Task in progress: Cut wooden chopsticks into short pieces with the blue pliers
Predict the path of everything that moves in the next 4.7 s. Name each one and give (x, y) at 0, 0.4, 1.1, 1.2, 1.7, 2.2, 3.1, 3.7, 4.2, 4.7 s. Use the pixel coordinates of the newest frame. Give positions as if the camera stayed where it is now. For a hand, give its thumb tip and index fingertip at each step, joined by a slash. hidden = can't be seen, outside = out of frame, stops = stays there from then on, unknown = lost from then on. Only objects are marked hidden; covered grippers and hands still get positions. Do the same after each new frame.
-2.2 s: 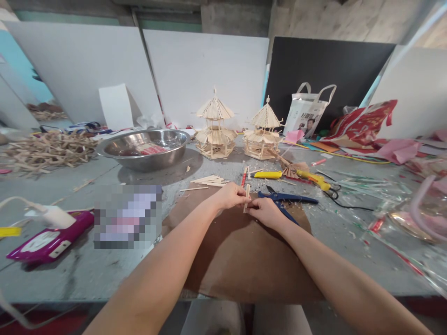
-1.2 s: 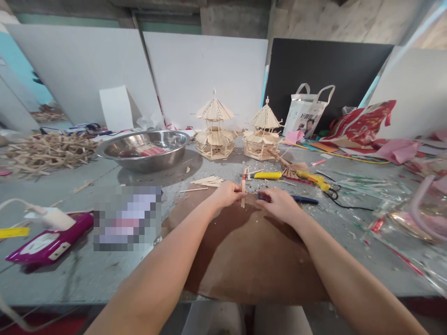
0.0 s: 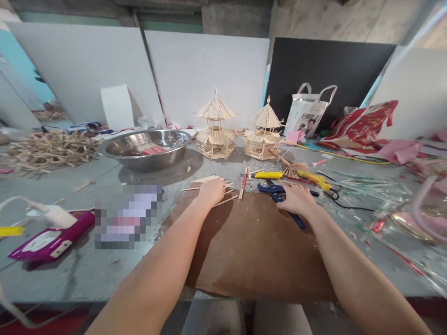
pair of wooden chopsticks: (243, 184) (244, 181) (238, 168) (253, 166) (280, 180) (286, 173) (304, 172) (271, 185) (266, 181) (253, 173)
red and clear chopstick wrapper: (243, 184) (244, 181) (238, 168) (253, 166) (277, 183) (268, 187) (235, 171) (253, 262) (253, 262) (242, 226)
left hand: (223, 188)/(223, 192) (246, 198)/(240, 194) (224, 180)/(224, 181) (235, 180)/(236, 184) (258, 196)/(255, 205) (262, 194)/(257, 205) (221, 174)/(223, 179) (254, 183)/(254, 189) (256, 194)/(251, 204) (246, 189)/(247, 196)
right hand: (280, 204)/(281, 185) (274, 203)/(276, 185) (269, 193)/(273, 185) (274, 181)/(273, 181) (283, 176)/(278, 180) (261, 189)/(261, 197) (331, 175)/(327, 176) (288, 176)/(287, 177) (273, 182)/(272, 184) (258, 230)/(259, 228)

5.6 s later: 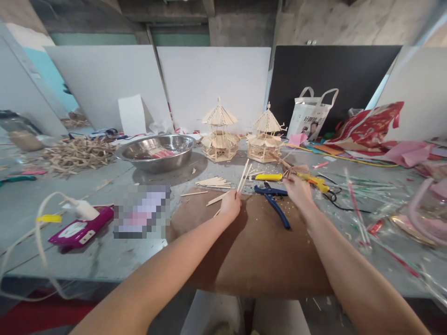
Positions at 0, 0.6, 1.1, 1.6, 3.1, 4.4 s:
blue pliers: (272, 196) (273, 181) (274, 185) stops
pair of wooden chopsticks: (244, 178) (245, 179) (226, 166) (225, 164) (253, 181) (253, 182)
left hand: (240, 193)/(241, 200) (244, 193)/(245, 192) (225, 179)/(228, 181) (223, 179)/(225, 184) (252, 201)/(253, 205) (247, 202)/(251, 207)
right hand: (284, 179)/(285, 179) (275, 192)/(280, 189) (275, 194)/(279, 192) (227, 204)/(223, 204) (249, 194)/(250, 195) (249, 196)/(250, 198)

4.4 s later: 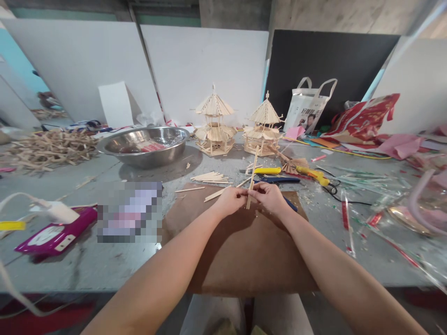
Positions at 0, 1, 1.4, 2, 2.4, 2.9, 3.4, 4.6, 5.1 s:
blue pliers: (277, 181) (277, 181) (268, 182) (271, 168) (273, 165) (282, 167) (274, 171) (264, 189) (264, 188)
pair of wooden chopsticks: (253, 177) (252, 175) (245, 172) (239, 170) (238, 170) (252, 170) (248, 176) (253, 186) (252, 186)
left hand: (246, 198)/(250, 203) (252, 200)/(252, 206) (248, 194)/(247, 202) (246, 189)/(244, 195) (248, 190)/(245, 192) (259, 195)/(258, 202) (251, 200)/(250, 206) (248, 207)/(248, 212) (248, 203)/(249, 209)
right hand: (248, 192)/(249, 193) (248, 193)/(248, 195) (266, 189)/(273, 183) (273, 179)/(278, 177) (268, 179)/(272, 180) (262, 177)/(287, 164) (274, 186)/(268, 171) (271, 200)/(268, 201) (270, 199)/(269, 199)

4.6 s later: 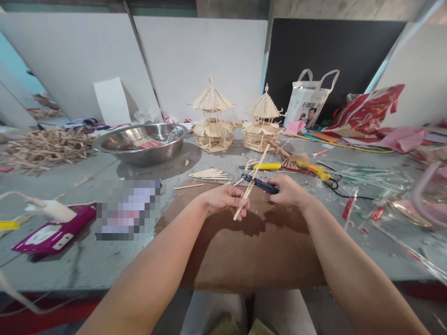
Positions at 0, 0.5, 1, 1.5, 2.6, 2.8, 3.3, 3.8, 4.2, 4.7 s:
blue pliers: (263, 185) (263, 184) (260, 181) (276, 172) (262, 178) (262, 178) (258, 180) stops
pair of wooden chopsticks: (251, 182) (251, 182) (251, 178) (274, 151) (270, 170) (270, 173) (266, 172) (265, 172) (265, 172) hidden
left hand: (247, 203)/(247, 209) (246, 200)/(248, 205) (244, 195)/(247, 195) (244, 185)/(241, 174) (253, 196)/(246, 193) (254, 198)/(245, 195) (248, 197)/(242, 195) stops
right hand: (271, 196)/(268, 197) (269, 194)/(268, 195) (266, 191)/(265, 191) (267, 169)/(267, 175) unknown

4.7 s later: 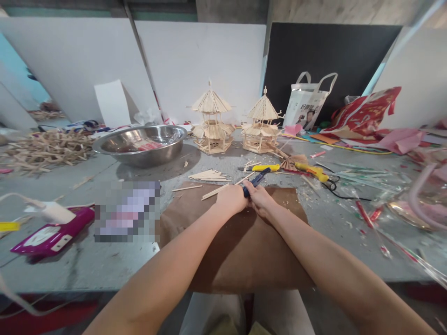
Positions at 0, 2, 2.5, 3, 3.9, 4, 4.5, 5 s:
blue pliers: (256, 180) (254, 196) (253, 196) (254, 196) (244, 201) stops
small bundle of chopstick pieces: hidden hidden hidden hidden (248, 176) (249, 179) (247, 184) (247, 190)
left hand: (245, 198)/(241, 197) (262, 213)/(248, 198) (263, 214)/(247, 198) (263, 213)/(247, 197) (242, 189)/(241, 185) (243, 187)/(244, 182) (245, 185)/(246, 187) (247, 193)/(250, 192)
right hand: (242, 180)/(242, 187) (268, 158)/(267, 159) (271, 158)/(269, 160) (264, 157)/(264, 157) (248, 186)/(256, 186) (246, 191)/(252, 189) (248, 186)/(247, 187) (246, 187)/(246, 192)

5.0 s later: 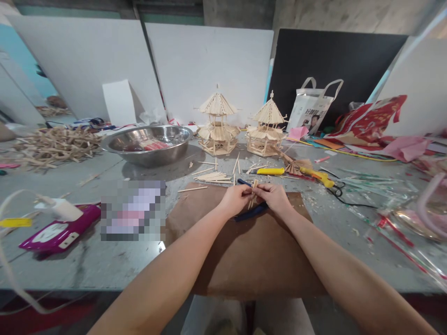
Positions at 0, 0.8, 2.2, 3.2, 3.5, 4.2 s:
single short wooden stick: (235, 171) (235, 171) (235, 171) (235, 171) (235, 171) (222, 179)
left hand: (254, 196)/(256, 194) (251, 196)/(253, 198) (255, 198)/(256, 202) (258, 204)/(256, 209) (255, 202)/(258, 205) (254, 195)/(253, 197)
right hand: (253, 190)/(252, 195) (252, 193)/(249, 193) (259, 182)/(257, 187) (240, 173)/(240, 171) (239, 174)/(241, 172) (227, 183)/(226, 183)

